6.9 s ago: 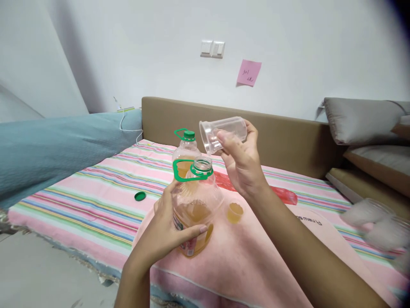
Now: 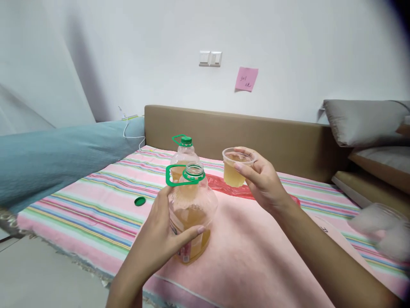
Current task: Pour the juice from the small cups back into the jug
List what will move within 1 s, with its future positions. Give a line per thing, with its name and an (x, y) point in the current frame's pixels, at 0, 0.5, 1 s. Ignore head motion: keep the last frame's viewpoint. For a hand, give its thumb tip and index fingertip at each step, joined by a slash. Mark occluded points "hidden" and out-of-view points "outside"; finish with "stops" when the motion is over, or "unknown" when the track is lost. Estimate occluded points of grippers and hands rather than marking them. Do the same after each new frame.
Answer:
small clear plastic cup of juice: (236, 168) (215, 164) (214, 162)
right hand: (232, 163)/(234, 151) (205, 168)/(213, 150) (205, 172)/(212, 150)

